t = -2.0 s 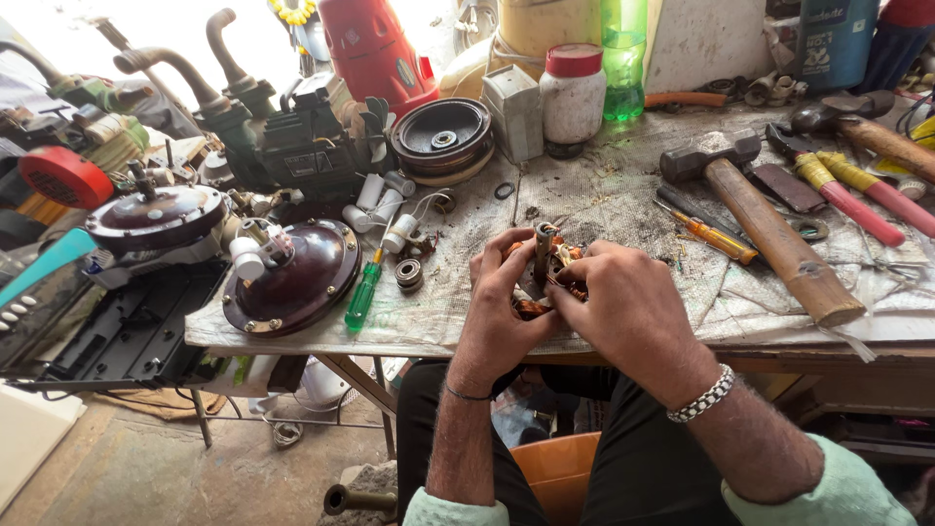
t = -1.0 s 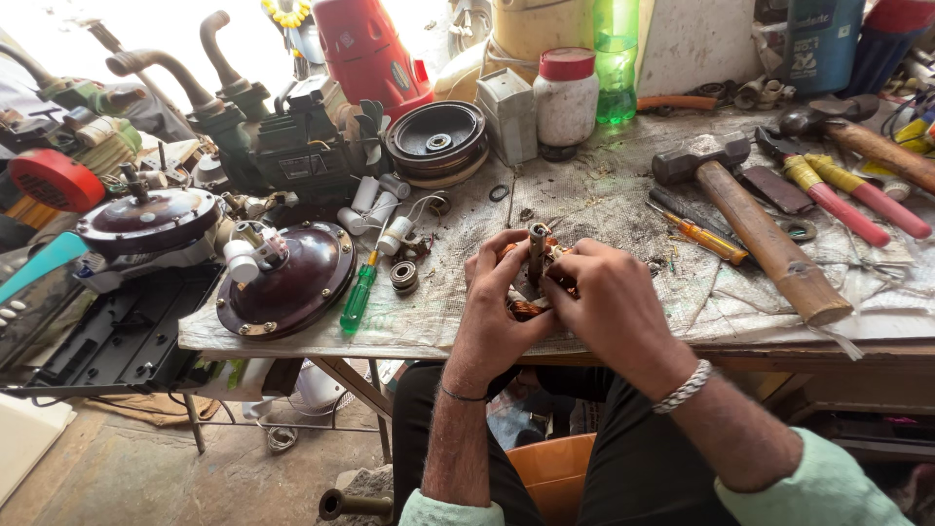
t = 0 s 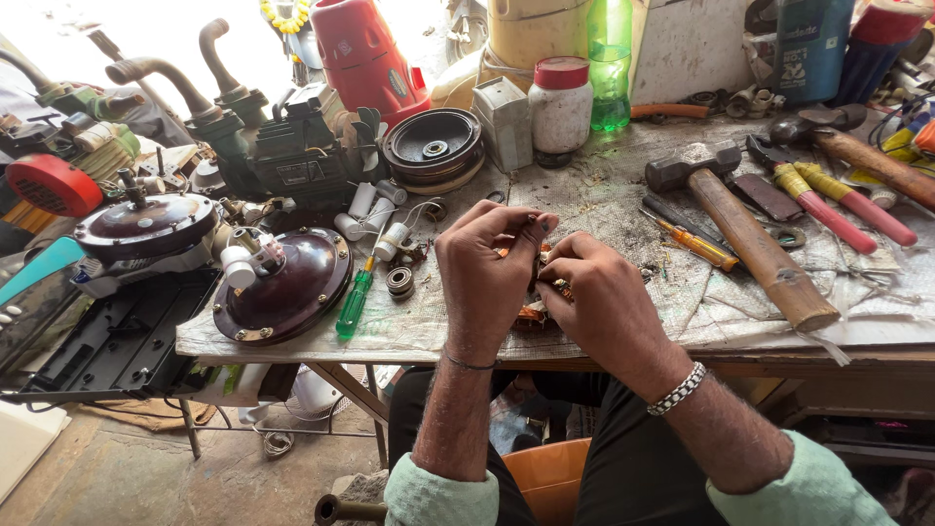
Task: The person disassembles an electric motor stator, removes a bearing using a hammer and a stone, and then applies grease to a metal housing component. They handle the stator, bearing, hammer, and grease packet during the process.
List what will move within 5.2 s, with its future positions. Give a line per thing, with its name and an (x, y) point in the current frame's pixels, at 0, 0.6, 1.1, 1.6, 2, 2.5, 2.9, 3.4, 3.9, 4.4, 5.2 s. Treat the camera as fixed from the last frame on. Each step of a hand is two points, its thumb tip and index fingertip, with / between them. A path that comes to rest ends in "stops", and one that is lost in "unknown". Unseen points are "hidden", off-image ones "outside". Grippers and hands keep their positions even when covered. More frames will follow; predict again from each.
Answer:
motor stator with shaft: (535, 292) (554, 287) (540, 290) (540, 285) (540, 285) (531, 270) (549, 164) (550, 166) (568, 166) stops
round black metal housing cover: (432, 145) (432, 145) (432, 145) (432, 145) (432, 145) (432, 145) (432, 145) (432, 145) (424, 144) (431, 151) (538, 272)
left hand: (548, 216)/(544, 212) (566, 233)/(546, 209) (547, 230)/(549, 210) (535, 197)/(529, 205) (557, 218)/(522, 178) (434, 258)/(456, 244) (420, 259)/(453, 248) (440, 252)/(454, 244) (438, 246)/(450, 241) (425, 249)/(423, 236) (482, 256)/(486, 276)
right hand: (540, 289)/(548, 280) (543, 307)/(556, 246) (518, 346)/(543, 226) (517, 343)/(544, 226) (516, 337)/(545, 237) (504, 319)/(550, 225) (518, 207)/(577, 137) (545, 184)/(593, 162) (441, 153)/(441, 149) (456, 156)/(468, 153) (607, 323)/(571, 288)

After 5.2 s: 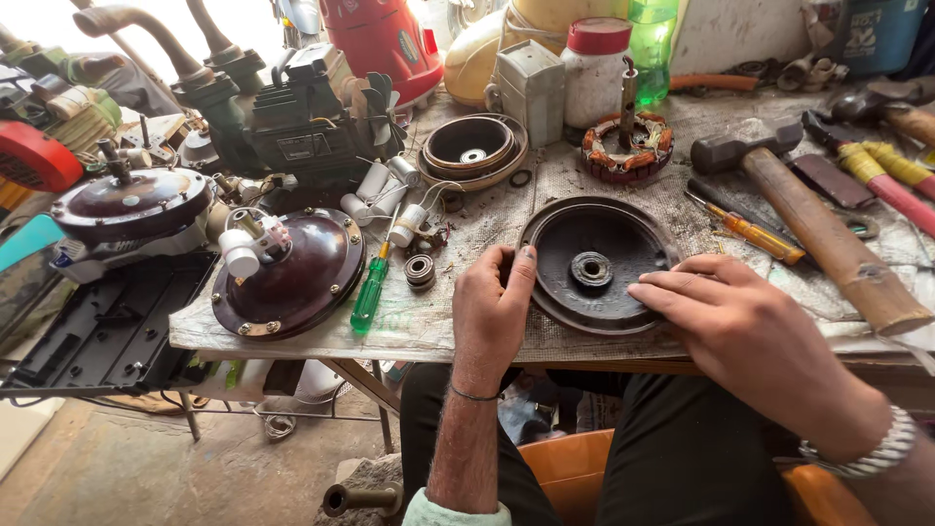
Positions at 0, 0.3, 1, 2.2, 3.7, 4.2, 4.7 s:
round black metal housing cover: (596, 266) (603, 271) (607, 273) (690, 298) stops
yellow and blue grease packet: outside outside outside (908, 55) (634, 226) (615, 231) (593, 235)
small grease packet cap: hidden hidden hidden hidden (720, 201) (718, 202) (683, 242)
left hand: (531, 247)/(531, 269) (526, 249)/(533, 263) (517, 248)/(525, 271) (528, 241)/(498, 219) (594, 215)/(632, 171) (568, 235)/(586, 192) (551, 255)/(556, 220)
right hand: (681, 328)/(639, 287) (693, 339)/(650, 297) outside/(904, 156) outside (734, 226)/(725, 201) (723, 226)/(714, 189) (712, 250)/(664, 193)

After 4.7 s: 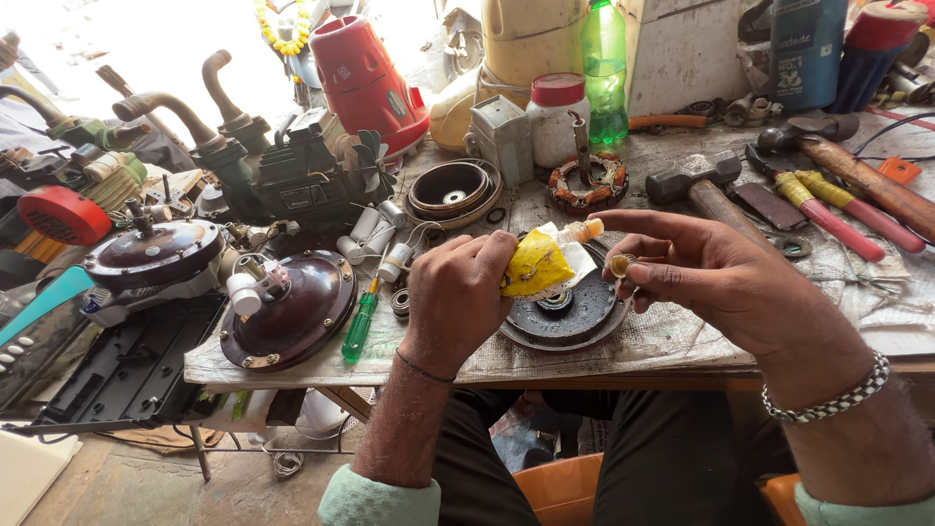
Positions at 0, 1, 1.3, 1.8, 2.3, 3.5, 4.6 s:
yellow and blue grease packet: (544, 263) (551, 278) (555, 281) (554, 282) (551, 281) (566, 297) (580, 287)
small grease packet cap: (619, 266) (614, 273) (613, 277) (610, 277) (607, 280) (611, 261) (611, 264)
left hand: (511, 282)/(509, 251) (519, 297)/(520, 269) (523, 302)/(526, 268) (532, 307)/(529, 269) (523, 302)/(520, 267) (530, 307)/(536, 285) (543, 282)/(542, 268)
right hand: (638, 272)/(605, 224) (633, 273)/(590, 223) (632, 274)/(590, 225) (627, 278)/(589, 222) (626, 280)/(588, 225) (625, 269)/(642, 164) (627, 243)/(651, 187)

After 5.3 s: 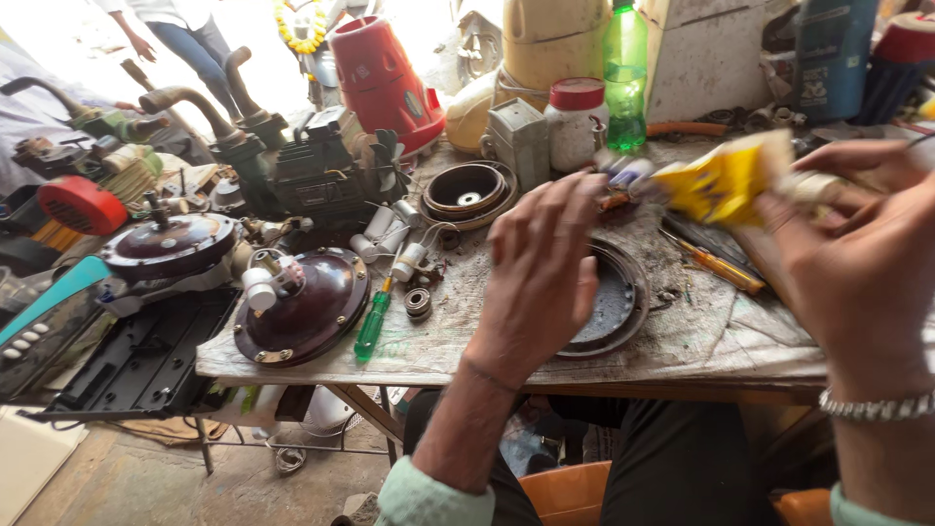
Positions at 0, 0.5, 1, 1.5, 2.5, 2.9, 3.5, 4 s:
round black metal housing cover: (602, 300) (571, 298) (560, 302) stops
yellow and blue grease packet: (719, 183) (812, 164) stops
left hand: (581, 262)/(583, 185) (519, 277)/(487, 252) (512, 305)/(484, 273) stops
right hand: (776, 198)/(857, 153) (796, 218)/(859, 127) (595, 319)/(561, 287) (588, 325)/(550, 292) (601, 315)/(574, 284) (594, 319)/(562, 286) (620, 308)/(578, 291) (615, 317)/(570, 297)

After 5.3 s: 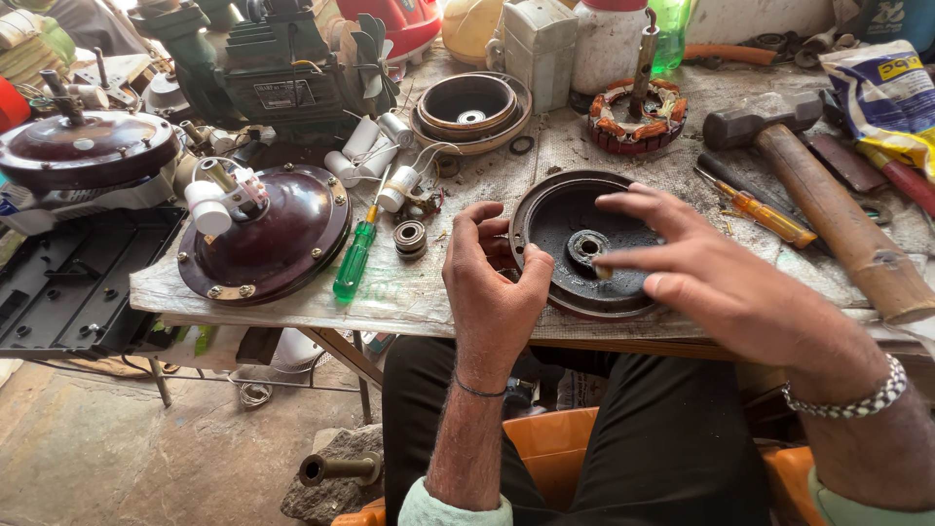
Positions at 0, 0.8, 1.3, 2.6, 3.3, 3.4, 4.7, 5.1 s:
left hand: (535, 248)/(502, 208) (535, 249)/(501, 207) (534, 248)/(500, 207) (534, 253)/(503, 210) (535, 254)/(503, 209) (534, 253)/(502, 208) (519, 234)/(497, 211) (517, 231)/(492, 200)
right hand: (655, 282)/(603, 256) (647, 288)/(595, 248) (629, 291)/(581, 246) (640, 255)/(592, 242) (639, 255)/(591, 251) (639, 267)/(593, 258) (644, 269)/(582, 264) (665, 247)/(603, 226)

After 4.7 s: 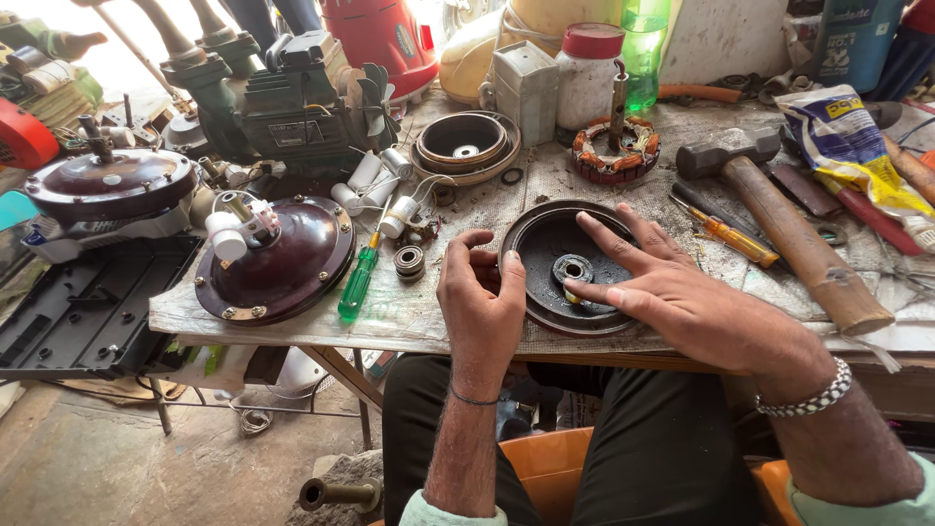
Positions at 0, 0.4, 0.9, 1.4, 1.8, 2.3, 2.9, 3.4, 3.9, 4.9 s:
left hand: (512, 255)/(492, 235) (510, 252)/(487, 225) (504, 248)/(483, 240) (501, 254)/(484, 228) (499, 260)/(486, 233) (500, 264)/(487, 233) stops
right hand: (623, 284)/(570, 282) (639, 264)/(588, 247) (632, 271)/(573, 253) (582, 321)/(554, 266) (563, 370)/(553, 269) (591, 404)/(548, 278) (588, 395)/(549, 273) (588, 393)/(549, 279) (596, 380)/(562, 271) (571, 391)/(562, 261)

